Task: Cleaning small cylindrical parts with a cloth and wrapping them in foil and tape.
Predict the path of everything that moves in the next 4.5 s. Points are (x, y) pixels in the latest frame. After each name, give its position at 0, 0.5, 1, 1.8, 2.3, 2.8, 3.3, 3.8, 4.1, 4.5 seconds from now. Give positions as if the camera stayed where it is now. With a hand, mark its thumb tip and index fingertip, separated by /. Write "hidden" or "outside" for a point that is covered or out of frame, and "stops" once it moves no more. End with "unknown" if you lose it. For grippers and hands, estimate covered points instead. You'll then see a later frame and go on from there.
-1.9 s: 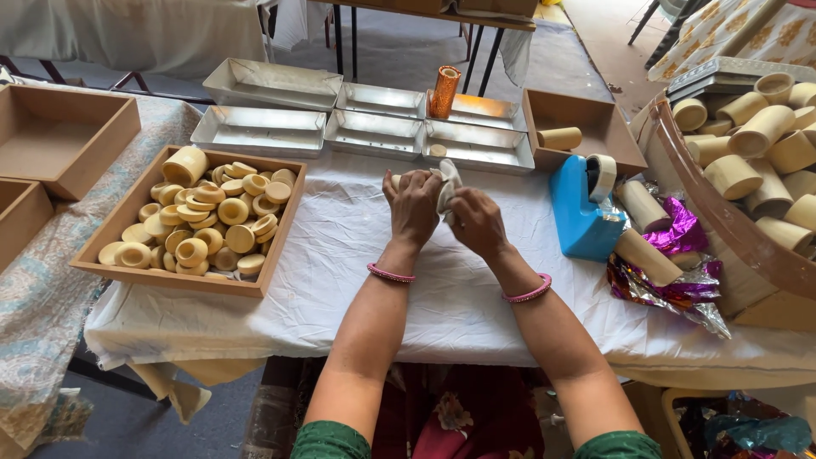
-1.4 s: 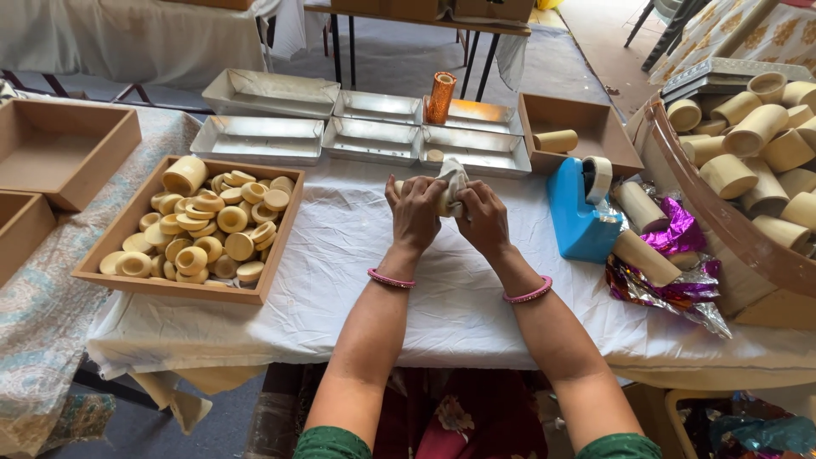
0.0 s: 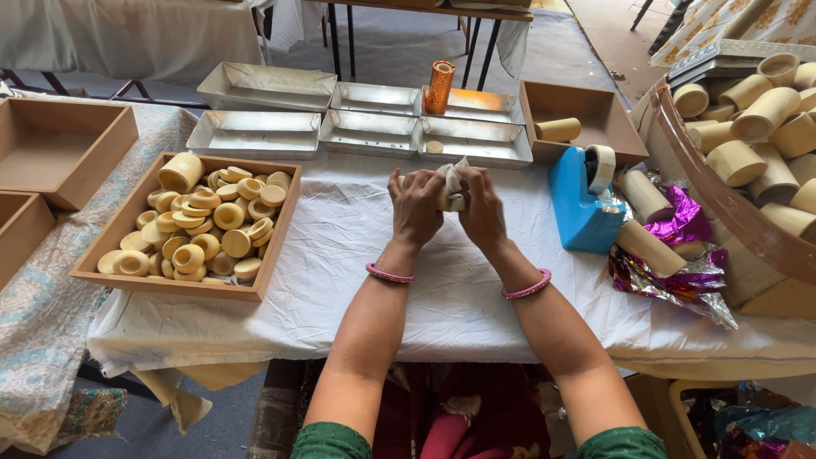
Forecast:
pale wooden cylinder: (431, 193) (431, 189) (412, 187) (421, 181) (423, 189) (431, 182) (447, 192) (428, 164) (429, 176) (410, 165)
small off-white cloth: (454, 180) (457, 166) (432, 177) (448, 203) (438, 185) (451, 180) (464, 169) (426, 179) (427, 185) (408, 193)
left hand: (440, 193)/(445, 177) (440, 191)/(443, 177) (432, 189)/(426, 168) (436, 187)/(429, 165) (442, 194)/(442, 178) (446, 191)/(431, 166) (454, 208)/(447, 176) (416, 165)/(431, 158) (413, 160)/(436, 171) (389, 159)/(418, 164)
right hand: (456, 187)/(461, 178) (454, 185)/(458, 177) (437, 208)/(444, 200) (449, 190)/(445, 193) (445, 186)/(449, 174) (451, 196)/(449, 189) (464, 176)/(462, 169) (423, 209)/(428, 169) (439, 187)/(429, 167) (421, 200)/(408, 194)

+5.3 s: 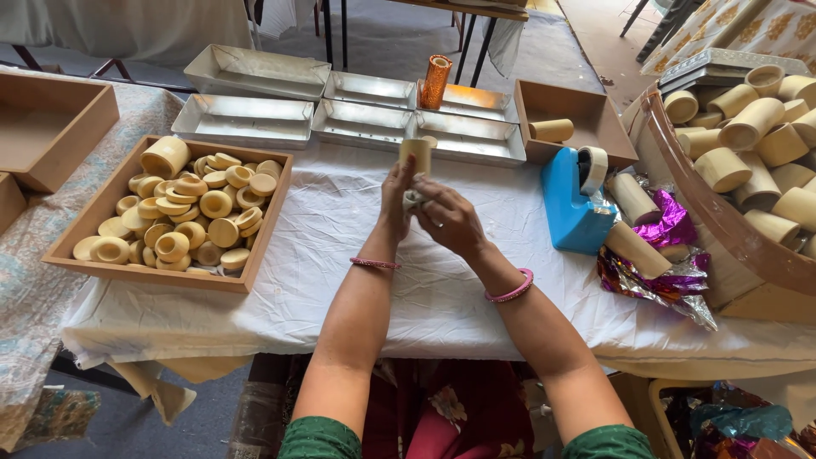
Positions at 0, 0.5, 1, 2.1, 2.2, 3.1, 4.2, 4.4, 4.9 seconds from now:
pale wooden cylinder: (416, 166) (431, 180) (440, 188) (431, 193) (429, 191) (406, 175) (424, 183) (412, 181) (408, 182)
small off-white cloth: (412, 200) (435, 184) (454, 172) (445, 177) (451, 182) (412, 209) (429, 200) (423, 211) (417, 217)
left hand: (407, 159)/(419, 159) (416, 165)/(436, 169) (426, 169)/(440, 171) (435, 178)/(437, 175) (438, 179)/(434, 171) (387, 164)/(406, 163) (412, 171)/(422, 170) (405, 168)/(414, 171) (393, 166)/(407, 165)
right hand: (413, 212)/(419, 206) (441, 190)/(439, 186) (461, 181)/(457, 173) (448, 192)/(445, 186) (454, 189)/(455, 176) (426, 205)/(418, 205) (442, 202)/(438, 205) (428, 215)/(430, 219) (428, 215)/(426, 219)

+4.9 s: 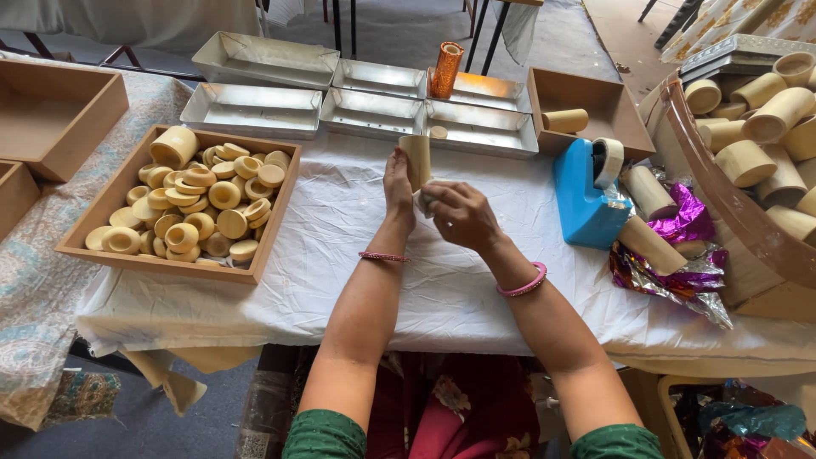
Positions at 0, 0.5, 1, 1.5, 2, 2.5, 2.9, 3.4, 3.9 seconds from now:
pale wooden cylinder: (416, 166) (433, 166) (440, 177) (432, 177) (422, 160) (408, 160) (431, 175) (433, 175) (425, 163)
small off-white cloth: (425, 201) (439, 173) (463, 152) (450, 164) (422, 186) (414, 192) (448, 161) (449, 153) (426, 183)
left hand: (400, 150)/(415, 149) (416, 152)/(423, 149) (429, 153)/(443, 153) (414, 147)/(435, 155) (403, 144)/(420, 148) (404, 144)/(413, 145) (419, 149)/(435, 151) (419, 150)/(433, 151) (406, 152)/(421, 155)
right hand: (436, 200)/(433, 204) (447, 188)/(443, 175) (455, 172)/(463, 160) (435, 185)/(447, 184) (423, 203)/(425, 194) (417, 205)/(423, 199) (446, 176)/(447, 164) (443, 178)/(446, 166) (416, 204)/(420, 198)

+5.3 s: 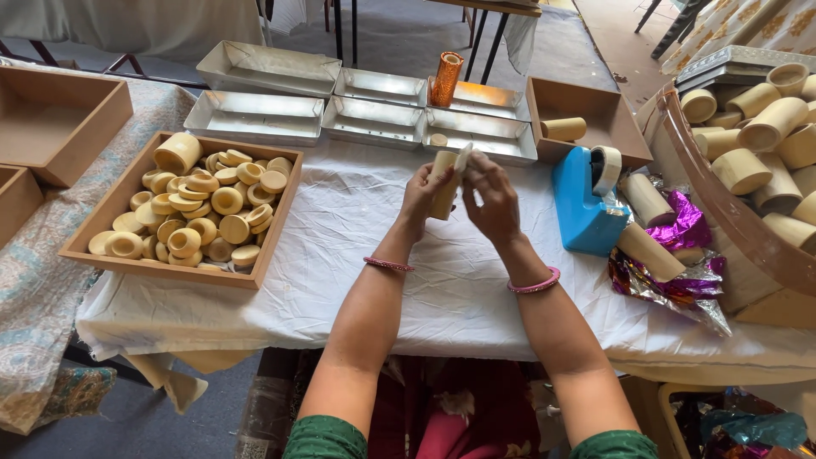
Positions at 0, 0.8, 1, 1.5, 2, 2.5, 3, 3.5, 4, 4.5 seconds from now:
pale wooden cylinder: (442, 186) (431, 171) (414, 166) (415, 164) (439, 181) (443, 184) (430, 169) (418, 171) (431, 180) (442, 195)
small off-white cloth: (463, 162) (442, 179) (421, 194) (426, 192) (458, 172) (468, 162) (434, 191) (420, 197) (444, 179) (462, 167)
left hand: (441, 163)/(442, 163) (417, 156)/(424, 160) (398, 156)/(412, 159) (395, 153)/(413, 152) (423, 161)/(434, 158) (444, 167)/(446, 164) (420, 162)/(427, 160) (400, 158)/(418, 159) (427, 165)/(426, 163) (445, 173)/(443, 175)
right hand: (457, 185)/(457, 172) (449, 192)/(444, 180) (428, 210)/(421, 204) (440, 201)/(434, 190) (460, 189)/(459, 176) (457, 186)/(459, 171) (437, 206)/(433, 199) (430, 212)/(424, 209) (452, 194)/(452, 187) (465, 183)/(466, 174)

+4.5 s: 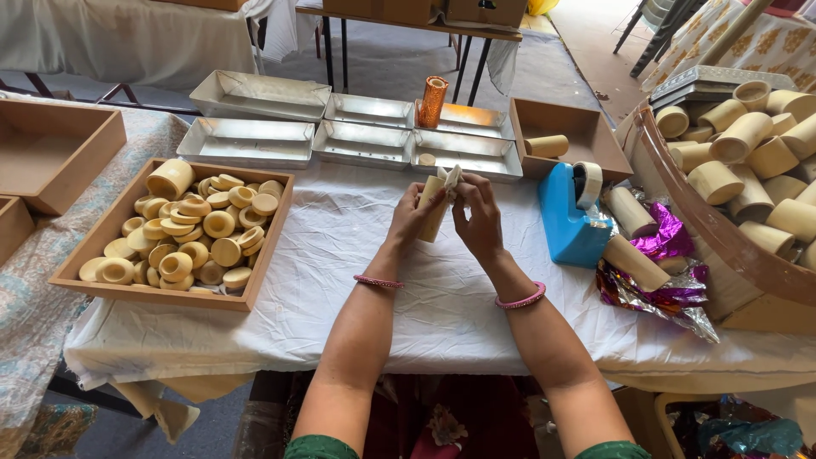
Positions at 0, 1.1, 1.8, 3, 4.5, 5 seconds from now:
pale wooden cylinder: (432, 209) (427, 202) (421, 200) (427, 201) (412, 199) (407, 196)
small off-white cloth: (450, 181) (438, 185) stops
left hand: (434, 187)/(433, 189) (439, 213)/(434, 183) (431, 205)/(425, 179) (428, 207)/(425, 180) (422, 195)/(421, 180) (423, 197)/(424, 180)
right hand: (454, 196)/(454, 188) (443, 202)/(440, 191) (438, 206)/(435, 202) (443, 201)/(440, 197) (434, 207)/(432, 203) (440, 205)/(438, 199)

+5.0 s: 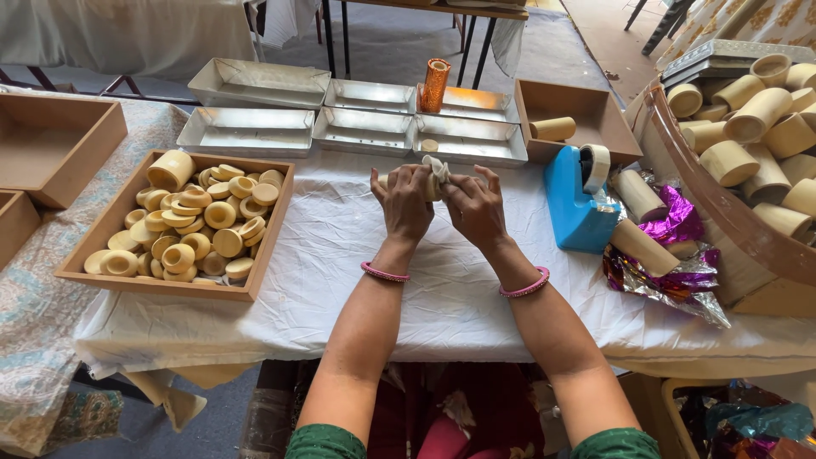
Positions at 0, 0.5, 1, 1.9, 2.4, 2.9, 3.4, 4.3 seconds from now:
pale wooden cylinder: (411, 185) (404, 184) (404, 182) (410, 184) (410, 184) (405, 186) (433, 183) (462, 203)
small off-white cloth: (436, 175) (433, 184) (431, 175) (436, 171) (439, 177) (429, 183) (454, 211) (454, 211)
left hand: (427, 185)/(427, 168) (427, 184)/(427, 165) (427, 182)/(426, 166) (426, 183)/(429, 167) (427, 184)/(430, 169) (426, 185)/(426, 168) (448, 189)/(431, 163) (462, 213)/(460, 189)
right hand: (444, 193)/(442, 187) (443, 197)/(441, 194) (438, 201)/(435, 198) (439, 195)/(438, 188) (444, 194)/(443, 189) (439, 200)/(439, 196) (475, 256)/(494, 239) (565, 347)/(566, 350)

